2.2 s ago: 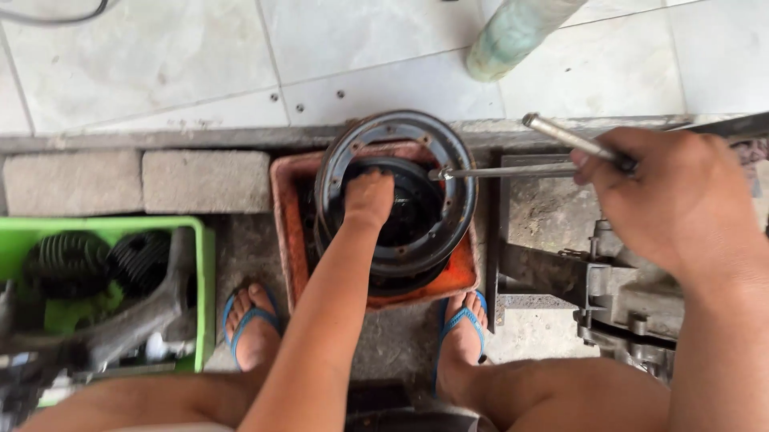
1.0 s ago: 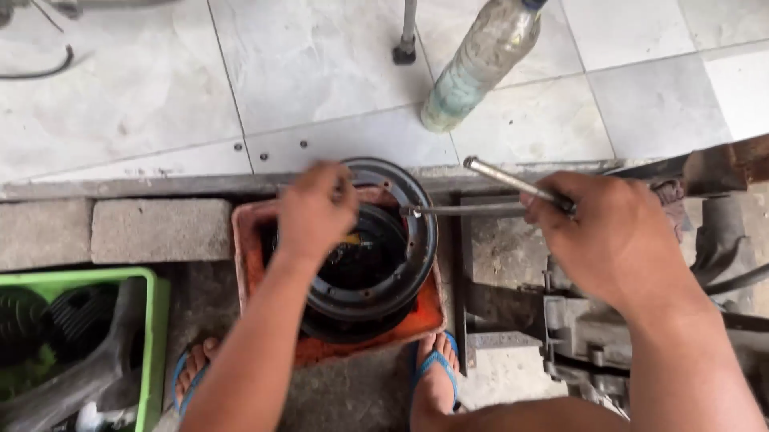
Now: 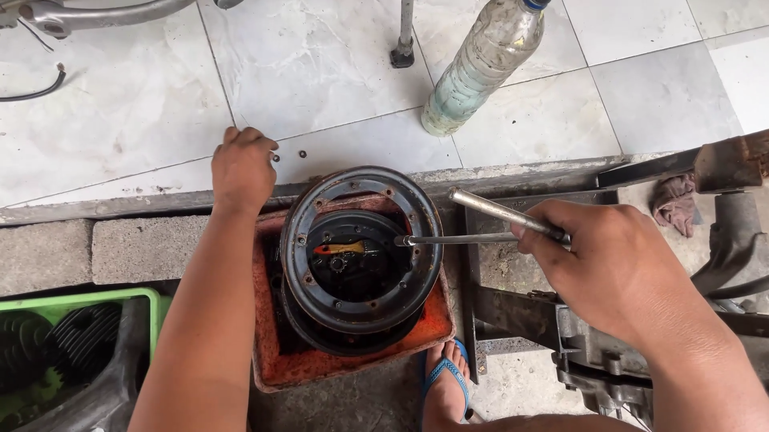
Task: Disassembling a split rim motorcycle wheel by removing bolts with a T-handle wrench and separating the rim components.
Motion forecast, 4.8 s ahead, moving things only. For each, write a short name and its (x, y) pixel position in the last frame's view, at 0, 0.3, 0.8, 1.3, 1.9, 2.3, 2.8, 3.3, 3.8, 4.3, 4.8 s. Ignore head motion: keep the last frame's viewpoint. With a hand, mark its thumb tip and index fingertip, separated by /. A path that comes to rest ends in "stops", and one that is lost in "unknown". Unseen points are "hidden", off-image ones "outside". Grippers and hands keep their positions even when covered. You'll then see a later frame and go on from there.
T-handle socket wrench: (505, 235) (476, 284) (411, 346) (409, 370) (410, 360) (397, 367) (402, 344) (409, 342) (414, 333) (412, 334) (412, 295)
left hand: (258, 160)/(272, 150) (252, 180)/(254, 168) (273, 318)/(299, 293) (278, 341)/(293, 325) (393, 349)/(383, 355) (372, 342)/(364, 348) (376, 331)/(364, 332) (375, 332)/(359, 332) (375, 328)/(367, 325) (375, 325)/(362, 328) (368, 311)/(358, 309)
right hand: (525, 237)/(536, 250) (495, 285)/(506, 319) (444, 365)/(433, 366) (438, 398)/(427, 402) (407, 404)/(470, 371) (414, 389)/(394, 360) (396, 412)/(387, 349) (407, 386)/(418, 370) (405, 388)/(424, 343) (402, 403)/(430, 359) (394, 350)/(467, 360)

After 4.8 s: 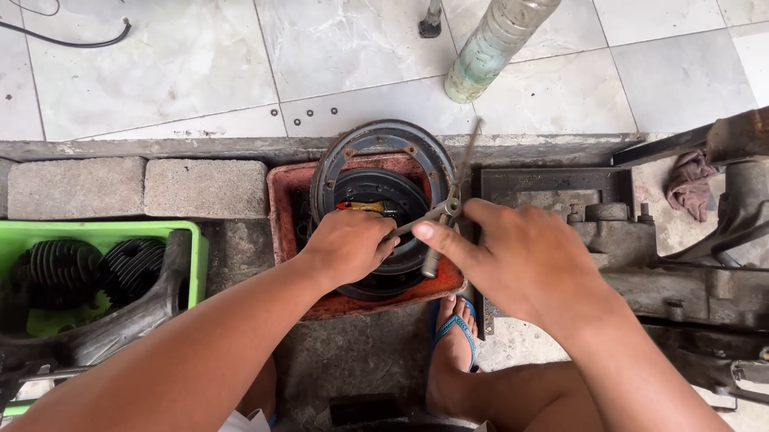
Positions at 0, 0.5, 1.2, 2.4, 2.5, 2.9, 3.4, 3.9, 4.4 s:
T-handle socket wrench: (435, 216) (434, 229) (457, 232) (512, 170) (513, 172) (516, 169) (547, 160) (560, 163) (583, 143)
left hand: (392, 243)/(382, 243) (383, 251)/(386, 237) (342, 247)/(350, 246) (302, 127)/(304, 116) (298, 135)/(305, 125) (300, 126)/(308, 102) (328, 200)/(314, 193) (329, 208)/(315, 187) (328, 207)/(320, 180)
right hand: (424, 231)/(484, 257) (432, 221)/(427, 234) (481, 223)/(468, 242) (538, 163)/(524, 175) (538, 164)/(527, 177) (543, 159)/(532, 176) (573, 150)/(579, 181) (590, 150)/(584, 181) (619, 135)/(596, 143)

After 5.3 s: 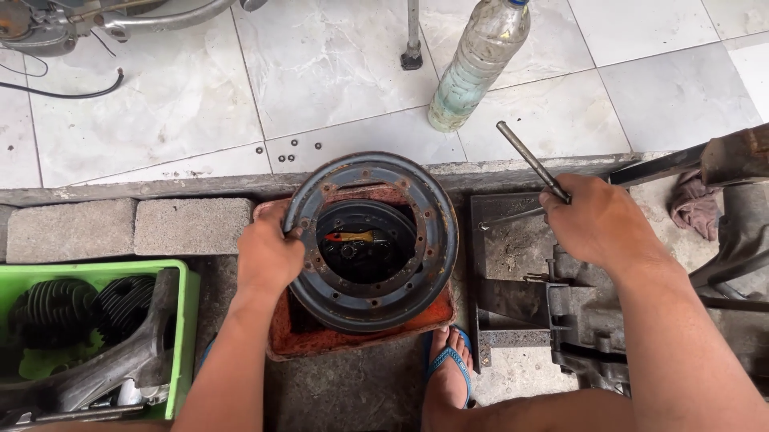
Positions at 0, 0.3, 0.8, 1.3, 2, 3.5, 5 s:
T-handle socket wrench: (538, 204) (539, 199) (511, 243) (516, 223) (476, 213) (455, 215) (455, 215)
wide black rusty rim half: (370, 241) (339, 210) (212, 183) (195, 165) (226, 192) (378, 243) (171, 200)
left hand: (292, 236)/(295, 204) (242, 202)/(236, 180) (88, 167)/(64, 144) (35, 103)/(16, 114) (117, 165)/(132, 91) (319, 246)/(290, 230) (160, 259)/(154, 274)
right hand: (547, 192)/(561, 174) (548, 204)/(547, 205) (522, 245)/(520, 226) (532, 228)/(531, 218) (492, 193)/(484, 170) (350, 348)/(363, 325) (389, 352)/(383, 325)

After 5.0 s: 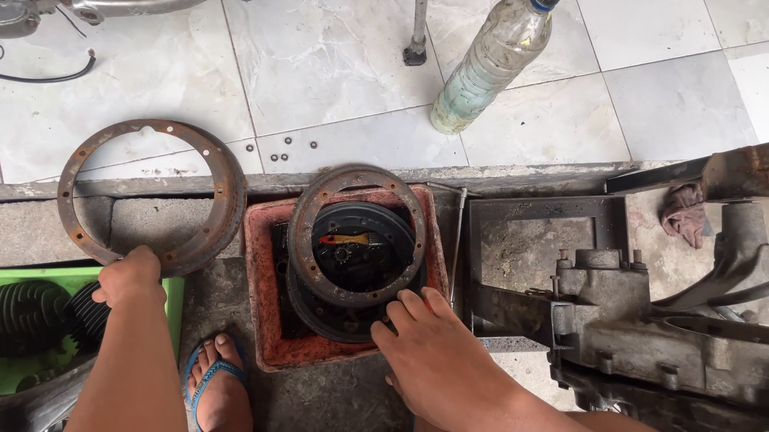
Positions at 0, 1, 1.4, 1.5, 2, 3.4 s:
narrow black rusty rim half: (357, 235) (359, 233) (356, 237) (355, 238) (352, 238) (372, 226)
left hand: (141, 260)/(134, 276) (328, 227)/(310, 219) (324, 234)/(310, 225) (321, 233)/(307, 225) (303, 212)/(308, 228) (296, 229)/(305, 211)
right hand: (393, 371)/(388, 342) (330, 258)/(335, 245) (314, 258)/(312, 248) (308, 259)/(308, 248) (445, 253)/(440, 241) (434, 269)/(449, 244)

